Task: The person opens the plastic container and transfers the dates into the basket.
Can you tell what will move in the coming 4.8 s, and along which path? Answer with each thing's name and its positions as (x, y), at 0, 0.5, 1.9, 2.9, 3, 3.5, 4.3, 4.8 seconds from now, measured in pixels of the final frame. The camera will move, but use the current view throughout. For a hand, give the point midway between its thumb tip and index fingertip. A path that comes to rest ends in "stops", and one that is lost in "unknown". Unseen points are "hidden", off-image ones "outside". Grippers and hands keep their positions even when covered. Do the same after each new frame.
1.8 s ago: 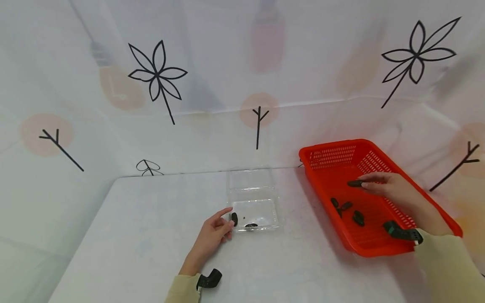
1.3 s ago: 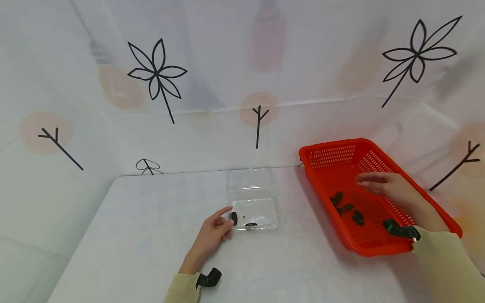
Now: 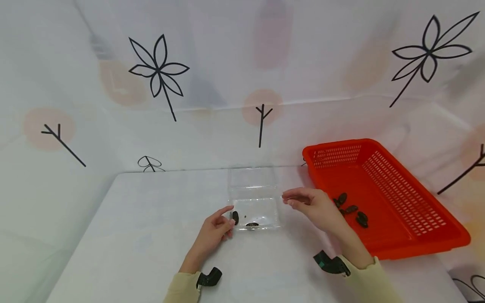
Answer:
dark brown date: (252, 225) (252, 225) (253, 223) (252, 219) (252, 219) (252, 214) (264, 198) (280, 187)
right hand: (293, 201) (264, 210) (260, 224) (258, 220) (258, 219) (259, 214) (271, 198) (288, 187)

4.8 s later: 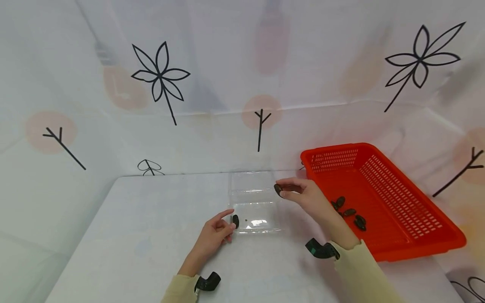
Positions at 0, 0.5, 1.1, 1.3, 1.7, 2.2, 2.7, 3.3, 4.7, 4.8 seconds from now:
dark brown date: (278, 189) (306, 186) (349, 188) (355, 189) (352, 193) (352, 197) (350, 232) stops
right hand: (286, 189) (314, 184) (357, 187) (362, 189) (361, 193) (362, 195) (362, 194) (355, 189) (282, 208) (277, 208)

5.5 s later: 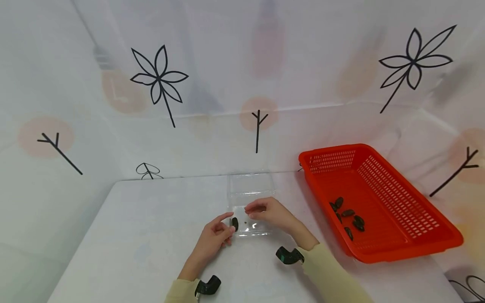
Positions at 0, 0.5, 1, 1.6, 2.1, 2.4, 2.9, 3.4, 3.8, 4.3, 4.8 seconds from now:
dark brown date: (235, 223) (235, 223) (235, 222) (235, 221) (237, 222) (237, 222) (237, 222) (241, 216) (246, 208) (260, 198) (357, 187)
right hand: (254, 214) (246, 219) (243, 219) (242, 223) (242, 226) (243, 226) (245, 224) (250, 216) (255, 208) (271, 198) (368, 189)

